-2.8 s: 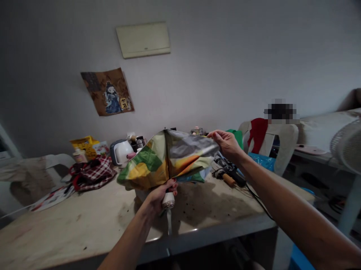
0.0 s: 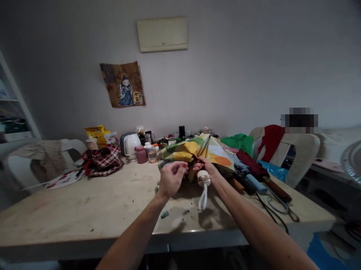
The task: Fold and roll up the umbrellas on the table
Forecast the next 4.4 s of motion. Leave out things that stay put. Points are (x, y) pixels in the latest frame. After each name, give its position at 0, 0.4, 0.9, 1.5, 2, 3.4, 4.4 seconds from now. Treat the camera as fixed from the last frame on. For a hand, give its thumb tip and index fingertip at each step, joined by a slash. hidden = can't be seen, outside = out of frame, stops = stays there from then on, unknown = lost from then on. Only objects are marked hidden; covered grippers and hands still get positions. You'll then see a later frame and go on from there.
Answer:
yellow, green and blue patterned folding umbrella: (195, 154) (188, 150) (194, 146) (195, 150) (197, 151) (186, 157) (189, 155)
left hand: (187, 165)/(187, 163) (185, 147)/(184, 147) (192, 125)/(194, 128) (192, 167)/(189, 159) (183, 162)/(185, 155) (184, 135)/(182, 137) (178, 155)/(171, 142)
right hand: (194, 155)/(199, 160) (193, 153)/(194, 159) (193, 161)/(198, 166) (192, 162)/(195, 165) (190, 163)/(194, 167) (192, 165)/(193, 170) (188, 173)/(189, 170)

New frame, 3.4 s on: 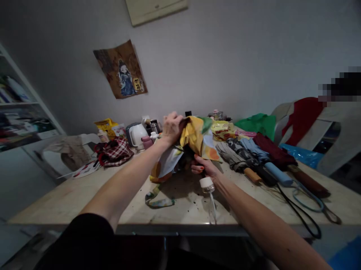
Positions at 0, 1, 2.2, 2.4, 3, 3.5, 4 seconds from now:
yellow, green and blue patterned folding umbrella: (189, 146) (193, 144) (193, 148) (191, 146) (203, 140) (200, 140) (199, 139)
left hand: (186, 121)/(184, 123) (177, 146)/(167, 131) (183, 137)/(181, 150) (179, 117)/(179, 124) (176, 145)/(177, 145) (187, 154)/(184, 160) (199, 157)/(199, 160)
right hand: (195, 156)/(197, 161) (191, 164)/(193, 161) (190, 168)/(194, 169) (188, 168)/(194, 169) (200, 154)/(205, 157) (201, 152)/(207, 156) (197, 153)/(199, 155)

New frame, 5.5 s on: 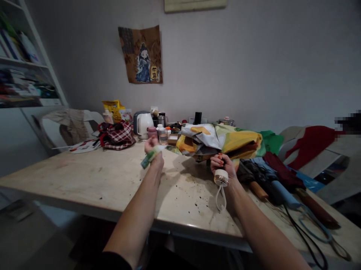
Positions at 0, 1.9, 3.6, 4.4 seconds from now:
right hand: (218, 155)/(223, 159) (205, 161)/(207, 161) (214, 162)/(213, 163) (217, 160)/(218, 160)

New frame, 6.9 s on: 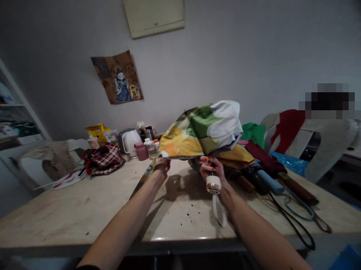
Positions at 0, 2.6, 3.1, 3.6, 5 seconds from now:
yellow, green and blue patterned folding umbrella: (206, 137) (176, 151) (178, 154) (174, 152) (171, 150)
left hand: (172, 157)/(171, 155) (176, 161)/(178, 158) (184, 167)/(180, 163) (180, 165)/(174, 159) (177, 164)/(171, 158)
right hand: (208, 158)/(210, 160) (191, 166)/(190, 163) (187, 172)/(187, 170) (197, 163)/(206, 150) (197, 165)/(199, 165)

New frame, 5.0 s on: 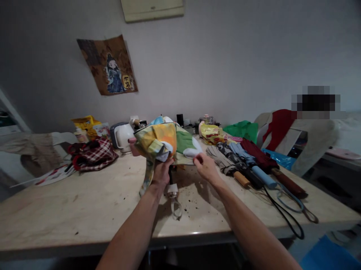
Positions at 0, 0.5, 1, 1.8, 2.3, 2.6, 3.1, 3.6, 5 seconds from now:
yellow, green and blue patterned folding umbrella: (168, 145) (186, 143) (205, 142) (203, 143) (201, 145) (199, 142) (200, 143) (192, 145) (196, 142)

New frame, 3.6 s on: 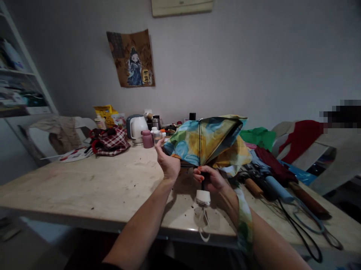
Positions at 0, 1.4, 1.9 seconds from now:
right hand: (199, 169)/(201, 173) (213, 165)/(215, 170) (210, 168)/(212, 174)

